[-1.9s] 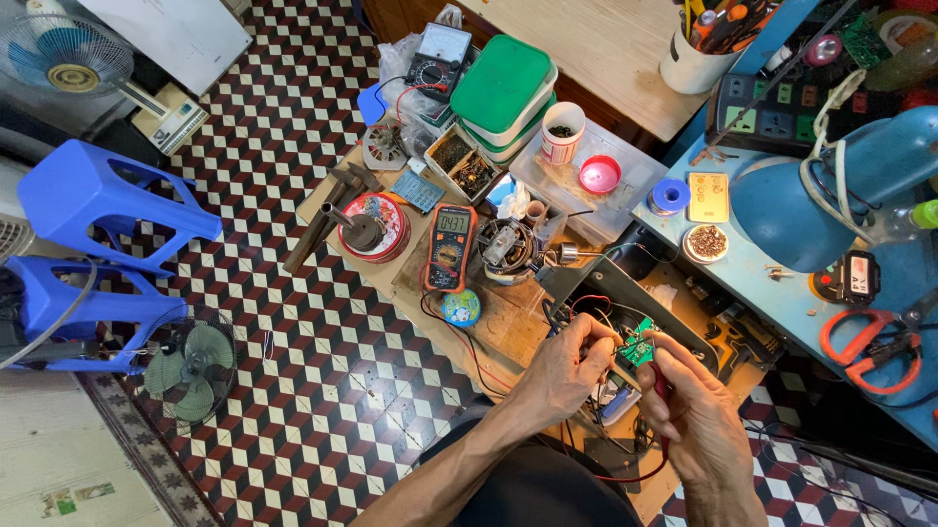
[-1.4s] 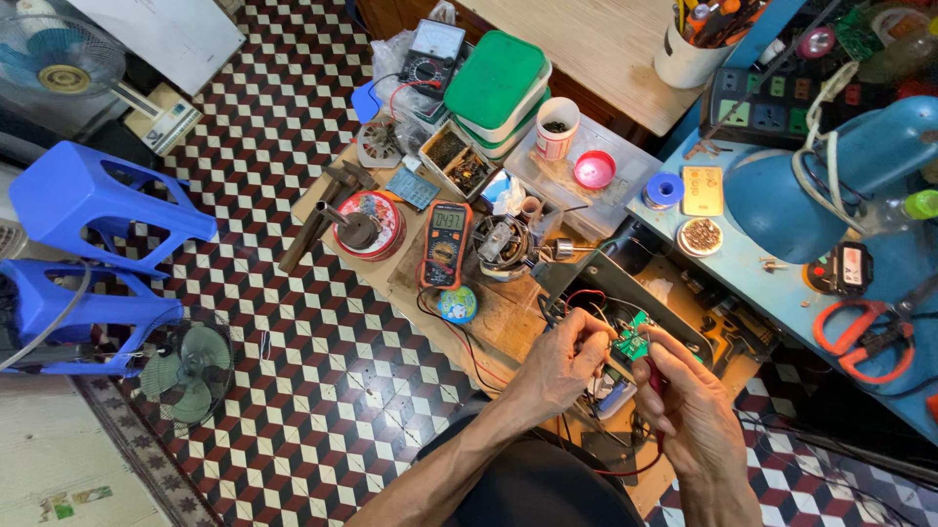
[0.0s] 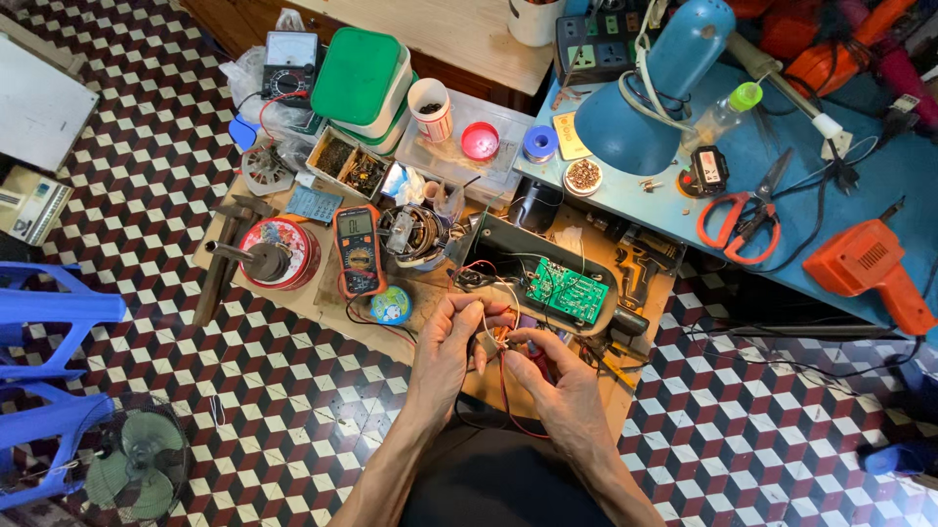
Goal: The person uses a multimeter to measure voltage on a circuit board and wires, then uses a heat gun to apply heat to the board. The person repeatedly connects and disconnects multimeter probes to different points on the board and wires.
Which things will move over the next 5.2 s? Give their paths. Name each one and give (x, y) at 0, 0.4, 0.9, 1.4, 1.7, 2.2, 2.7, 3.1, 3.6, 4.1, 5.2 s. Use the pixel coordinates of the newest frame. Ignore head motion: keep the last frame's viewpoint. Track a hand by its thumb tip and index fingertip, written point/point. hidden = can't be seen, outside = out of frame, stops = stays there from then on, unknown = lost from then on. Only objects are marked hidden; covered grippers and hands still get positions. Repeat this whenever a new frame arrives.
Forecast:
red multimeter probe: (536, 356) (563, 344) (572, 311) (551, 295) (558, 297) (604, 304) (630, 299) (620, 315) (641, 308) (650, 321) hidden
black multimeter probe: (472, 341) (418, 351) (420, 352) (438, 356) (443, 358) (451, 357) hidden hidden hidden (455, 361) (455, 361)
white wire: (495, 325) (460, 327) (464, 325) (484, 331) (492, 331) (500, 331) (495, 322) (474, 336) (441, 313) (449, 299) (449, 299)
left hand: (472, 304)/(487, 304) (411, 312)/(429, 305) (415, 312)/(431, 306) (445, 313)/(462, 314) (451, 312)/(470, 314) (460, 311)/(475, 310) (450, 312)/(461, 312) (438, 320)/(445, 306) (420, 284)/(425, 276) (559, 334)/(550, 307) (549, 230)/(557, 238)
right hand: (514, 360)/(512, 343) (562, 332)/(553, 322) (554, 314)/(543, 305) (519, 285)/(521, 280) (528, 290)/(537, 278) (568, 285)/(572, 279) (587, 290)/(584, 292) (575, 308)/(567, 289) (613, 292)/(604, 304) (623, 288)/(611, 294) (584, 267)/(589, 269)

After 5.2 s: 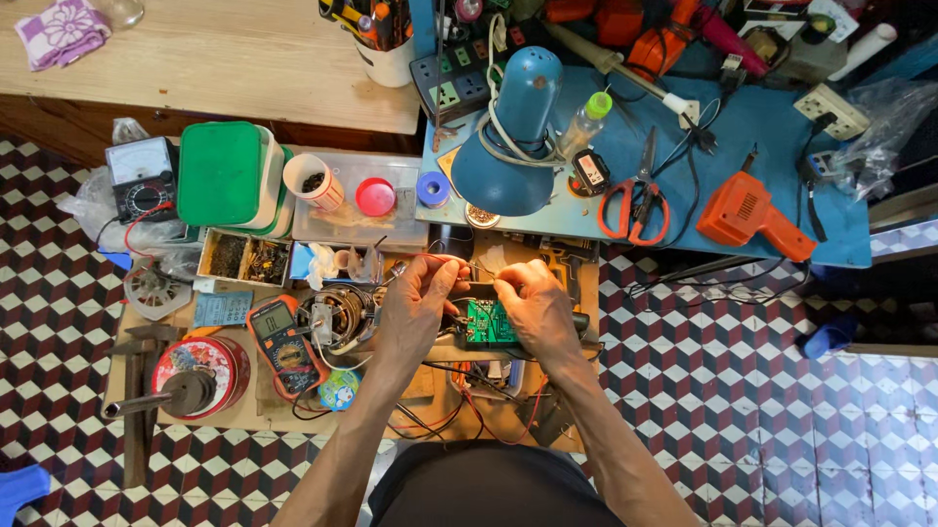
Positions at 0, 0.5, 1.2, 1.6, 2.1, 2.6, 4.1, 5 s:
orange soldering gun: (744, 212) (744, 212) (744, 212) (731, 217) (738, 235) (547, 242) (637, 338) (609, 438)
left hand: (451, 262)/(463, 265) (477, 282)/(485, 282) (453, 285)/(458, 281) (421, 324)/(412, 322) (423, 292)/(410, 288) (456, 278)/(454, 282) (484, 291)/(480, 286) (494, 285)/(486, 281)
right hand: (497, 282)/(503, 281) (462, 414)/(462, 391) (519, 340)/(519, 324) (748, 238)/(773, 194) (702, 261)/(712, 254) (523, 264)/(531, 234) (586, 349)/(592, 344) (553, 431)/(561, 423)

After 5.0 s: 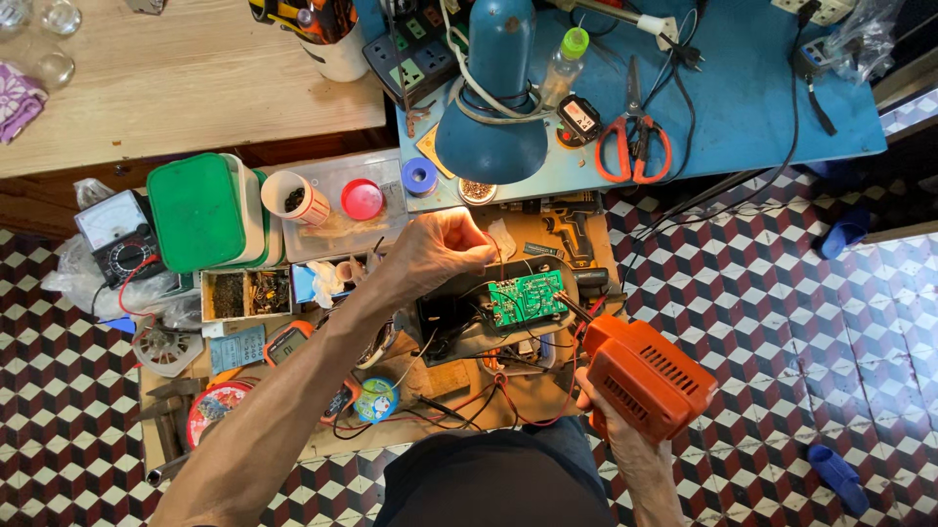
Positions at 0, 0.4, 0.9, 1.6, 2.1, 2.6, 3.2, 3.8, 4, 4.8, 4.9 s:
green circuit board in black housing: (525, 297) (525, 297) (525, 297) (524, 294) (517, 264) (508, 268) stops
orange soldering gun: (645, 376) (632, 366) (649, 379) (611, 349) (600, 306) (597, 301) (613, 336) (604, 320) (603, 317) (598, 310) (598, 311)
left hand: (493, 250)/(484, 250) (491, 255)/(502, 251) (511, 249)/(512, 252) (507, 241)/(501, 238) (483, 204)/(482, 211) (479, 224)/(476, 201) (479, 227)/(481, 220) stops
right hand: (586, 384)/(592, 374) (586, 361)/(595, 347) (589, 381)/(610, 357) (556, 352)/(570, 323) (553, 314)/(548, 300) (544, 317)/(542, 297) (564, 358)/(564, 346) (559, 343)/(581, 306) (553, 346)/(575, 312) (550, 338)/(555, 321) (551, 338)/(553, 327)

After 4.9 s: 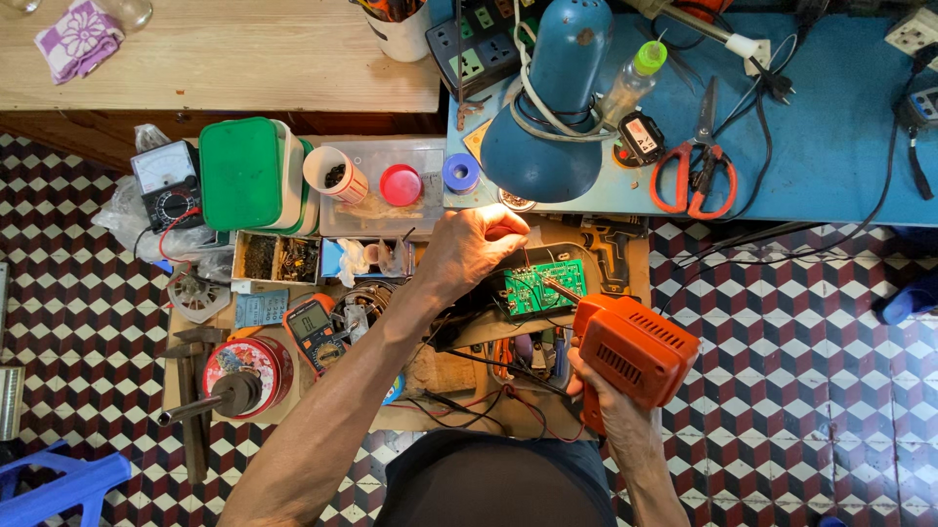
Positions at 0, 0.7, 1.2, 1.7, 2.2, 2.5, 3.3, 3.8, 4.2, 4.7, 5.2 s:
orange soldering gun: (635, 351) (629, 343) (625, 338) (624, 338) (625, 338) (625, 342) (636, 342) (645, 343) (653, 347) (660, 351) (665, 352)
right hand: (577, 363)/(581, 351) (574, 361)/(577, 344) (575, 358)/(580, 340) (576, 357)/(579, 348) (576, 356)/(578, 345) (577, 357)/(579, 343) (588, 359)/(595, 338) stops

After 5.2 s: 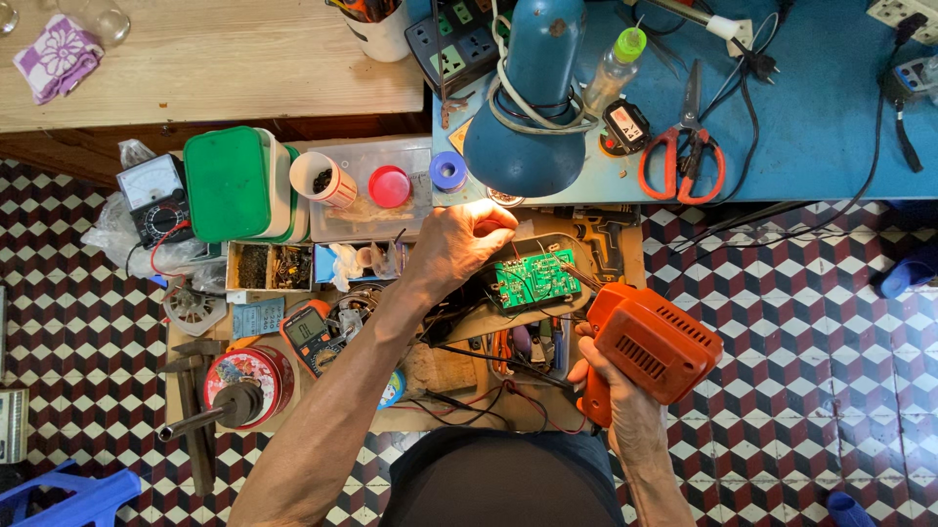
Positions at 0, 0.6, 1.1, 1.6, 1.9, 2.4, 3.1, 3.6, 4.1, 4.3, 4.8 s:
orange soldering gun: (652, 343) (654, 344) (675, 345) (703, 360) (758, 363) (783, 163) (781, 152) stops
white wire: hidden hidden hidden (399, 330) (399, 330) (399, 330) (399, 330) (391, 331) (421, 321) (433, 334) (418, 332)
left hand: (510, 232)/(512, 224) (510, 232)/(513, 224) (517, 233)/(513, 220) (466, 216)/(458, 198) (395, 252)/(392, 230) (359, 347)/(361, 334) (401, 354)/(414, 352) (369, 334)/(382, 316) (404, 356)/(403, 332) (427, 379)/(430, 343) (413, 381)/(399, 356)
right hand: (589, 353)/(591, 332) (589, 353)/(592, 332) (605, 345)/(601, 328) (632, 349)/(639, 331) (690, 348)/(717, 331) (804, 170)/(829, 157) (665, 268)/(672, 244) (594, 350)/(593, 333) (610, 332)/(605, 314) (608, 325)/(602, 310) (597, 333)/(590, 319)

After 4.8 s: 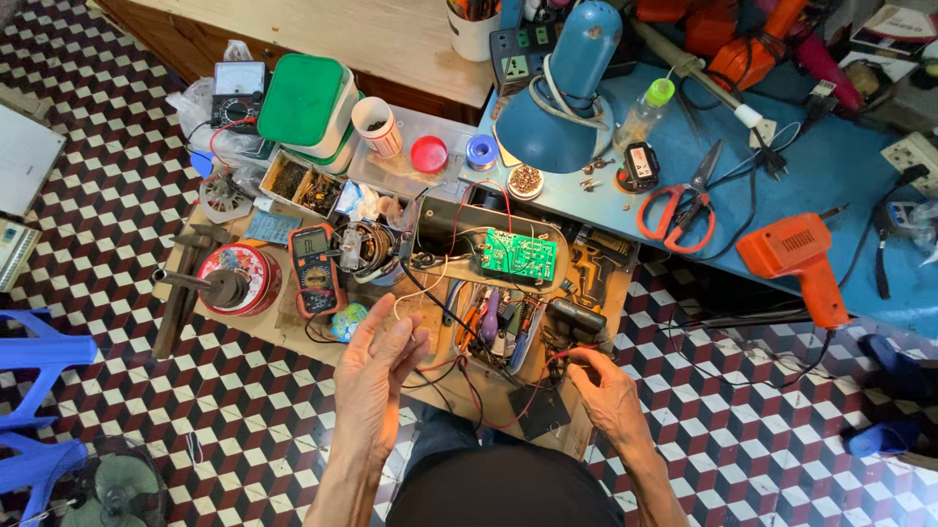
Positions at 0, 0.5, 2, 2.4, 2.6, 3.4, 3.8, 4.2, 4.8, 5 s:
red multimeter probe: (572, 353) (562, 352) (613, 385) (488, 389) (416, 375) (562, 382) (536, 355) (527, 357) (581, 341) (590, 359)
black multimeter probe: (422, 375) (422, 375) (422, 375) (422, 375) (442, 367) (532, 334) (506, 323) (492, 324) (482, 349) (488, 355)
white wire: (419, 291) (422, 293) (409, 302) (408, 296) (415, 302) (448, 278) (460, 279) (451, 278) (454, 290) (467, 300)
left hand: (400, 328)/(395, 307) (412, 338)/(418, 331) (391, 346)/(394, 340) (388, 340)/(391, 333) (394, 347)/(395, 341) (469, 304)/(471, 298) (478, 295)/(476, 292) (474, 296)/(471, 294) (476, 306)/(463, 290) (488, 318)/(479, 301)
right hand: (572, 366)/(571, 354) (570, 364)/(566, 353) (616, 364)/(612, 366) (480, 386)/(480, 379) (406, 369)/(413, 370) (528, 372)/(525, 341) (510, 350)/(501, 334) (500, 354)/(490, 340) (550, 330)/(540, 321) (594, 316)/(568, 315)

